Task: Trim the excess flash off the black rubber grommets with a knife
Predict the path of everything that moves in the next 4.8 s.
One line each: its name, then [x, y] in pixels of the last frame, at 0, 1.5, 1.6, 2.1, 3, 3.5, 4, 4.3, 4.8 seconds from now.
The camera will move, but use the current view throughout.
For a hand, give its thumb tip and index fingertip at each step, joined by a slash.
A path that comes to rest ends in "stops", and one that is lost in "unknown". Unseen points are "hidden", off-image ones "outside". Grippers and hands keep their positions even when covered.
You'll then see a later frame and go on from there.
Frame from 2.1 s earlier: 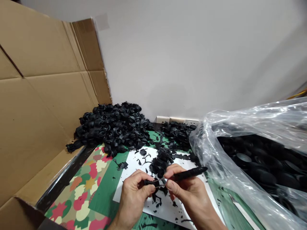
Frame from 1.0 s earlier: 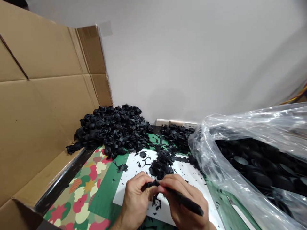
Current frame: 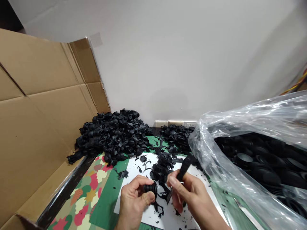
black-handled trimming tool: [180, 176] [170, 183] [170, 183] [169, 181] [169, 185] [169, 184] [187, 178] [179, 181] [176, 184]
black ribbed rubber grommet: [150, 190] [153, 188] [153, 188] [152, 188] [151, 189] [152, 190] [148, 192] [150, 194] [151, 196]
left hand: [156, 191]/[153, 184] [157, 192]/[153, 179] [157, 192]/[152, 179] [155, 188]/[152, 184] [160, 199]/[156, 181] [157, 193]/[154, 181] [154, 194]/[152, 188] [155, 197]/[156, 190] [158, 199]/[158, 192]
right hand: [166, 175]/[170, 185] [157, 180]/[160, 192] [158, 179]/[161, 191] [157, 180]/[159, 191] [154, 188]/[160, 196] [156, 186]/[161, 196] [171, 177]/[165, 173] [166, 180]/[162, 180] [161, 182]/[160, 185]

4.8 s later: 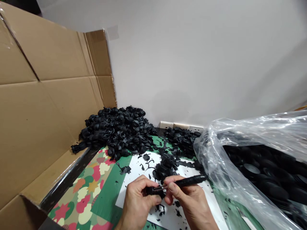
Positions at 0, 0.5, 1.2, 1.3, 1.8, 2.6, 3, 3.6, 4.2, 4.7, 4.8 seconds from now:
black-handled trimming tool: [182, 183] [211, 175] [177, 182] [178, 181] [176, 187] [175, 186] [175, 186] [176, 187] [175, 187] [173, 188] [172, 189]
black ribbed rubber grommet: [154, 192] [156, 199] [152, 188] [152, 188] [156, 188] [156, 187] [155, 188] [156, 184] [155, 188] [154, 189] [153, 189]
left hand: [162, 196]/[162, 189] [163, 206]/[163, 197] [158, 196]/[156, 183] [160, 195]/[155, 182] [162, 193]/[156, 179] [161, 192]/[156, 178] [160, 191]/[155, 182] [160, 190]/[158, 172] [160, 189]/[156, 180] [158, 189]/[158, 183] [157, 188]/[156, 184]
right hand: [168, 180]/[165, 182] [186, 170]/[185, 171] [164, 181]/[166, 190] [164, 182]/[166, 191] [161, 185]/[166, 199] [162, 184]/[164, 195] [162, 184]/[165, 195] [162, 184]/[168, 200] [162, 186]/[164, 197] [160, 186]/[160, 195] [160, 186]/[160, 195]

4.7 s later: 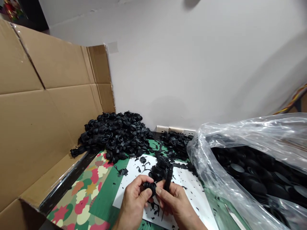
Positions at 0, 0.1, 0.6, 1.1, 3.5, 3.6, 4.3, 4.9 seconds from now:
black-handled trimming tool: [167, 187] [166, 187] [166, 186] [168, 183] hidden [234, 166] [183, 167] [176, 173]
left hand: [153, 188]/[153, 183] [152, 187]/[152, 184] [149, 188]/[150, 188] [154, 190]/[153, 181] [159, 171]/[165, 168] [159, 174]/[165, 171] [154, 178]/[151, 174] [153, 179]/[156, 172]

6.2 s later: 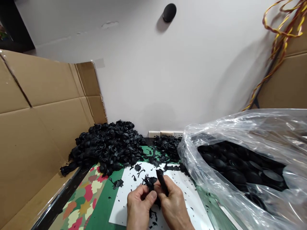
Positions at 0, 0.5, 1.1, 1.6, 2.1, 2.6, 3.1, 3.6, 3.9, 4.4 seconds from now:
black-handled trimming tool: [164, 185] [154, 181] [168, 170] [161, 182] [154, 178] [169, 171] [167, 183] [166, 183] [158, 180] [172, 172]
black ribbed rubber grommet: [151, 184] [144, 184] [141, 182] [147, 186] [148, 190] [147, 191] [147, 180] [154, 189] [151, 192] [143, 192]
left hand: [156, 190]/[153, 197] [149, 187]/[145, 196] [139, 178]/[139, 188] [150, 191]/[150, 198] [147, 194]/[151, 201] [148, 194]/[149, 196] [142, 181]/[142, 179] [155, 182]/[153, 185] [158, 192]/[154, 194] [141, 190]/[141, 184]
right hand: [157, 185]/[157, 190] [153, 187]/[155, 191] [166, 171]/[164, 174] [152, 185]/[153, 189] [152, 181]/[153, 185] [160, 169]/[165, 175] [157, 181]/[154, 178] [159, 179]/[163, 189] [157, 177]/[157, 182] [166, 170]/[163, 170]

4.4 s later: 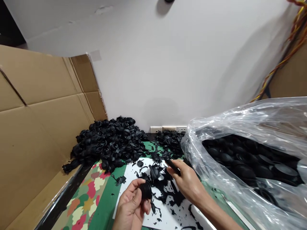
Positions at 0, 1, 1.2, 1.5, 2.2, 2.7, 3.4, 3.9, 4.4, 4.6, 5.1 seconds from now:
black-handled trimming tool: [175, 169] [176, 179] [176, 179] [177, 179] [175, 179] [176, 179] [167, 189] [169, 184] [168, 185] [168, 185] [177, 175]
black ribbed rubber grommet: [145, 190] [145, 187] [145, 188] [146, 188] [147, 190] [148, 191] [153, 191] [151, 193] [151, 195] [150, 196] [149, 196]
left hand: [143, 188]/[144, 182] [142, 180]/[151, 185] [141, 181]/[151, 184] [142, 182]/[152, 188] [142, 184]/[155, 195] [142, 182]/[152, 188] [160, 197]/[152, 184] [153, 191]/[148, 185] [153, 190]/[149, 189] [153, 191]/[148, 191] [153, 194]/[150, 194]
right hand: [168, 166]/[165, 166] [166, 176]/[167, 185] [167, 177]/[165, 182] [167, 176]/[169, 184] [167, 177]/[168, 184] [168, 178]/[165, 178] [159, 194]/[160, 197] [156, 188]/[162, 197] [153, 191]/[160, 199] [152, 192]/[159, 200] [171, 167]/[165, 172]

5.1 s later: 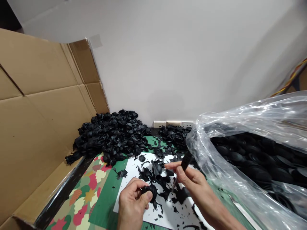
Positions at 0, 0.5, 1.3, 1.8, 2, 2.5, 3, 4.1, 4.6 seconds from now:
black-handled trimming tool: [181, 172] [181, 178] [177, 181] [183, 175] [178, 178] [181, 187] [193, 166] [180, 180] [179, 183]
black ribbed rubber grommet: [150, 192] [150, 193] [151, 196] [154, 197] [153, 195] [153, 196] [156, 197] [154, 193] [154, 193]
left hand: [154, 191]/[151, 190] [152, 192]/[152, 191] [152, 194]/[153, 195] [155, 197]/[154, 197] [155, 196]/[155, 196] [156, 196]/[155, 195] [159, 202]/[159, 195] [156, 195]/[154, 189] [156, 194]/[155, 191]
right hand: [175, 165]/[167, 168] [165, 180]/[164, 179] [160, 186]/[160, 187] [167, 177]/[166, 176] [162, 181]/[161, 181] [161, 191]/[162, 192] [176, 166]/[175, 168] [166, 185]/[165, 186] [162, 188]/[162, 190]

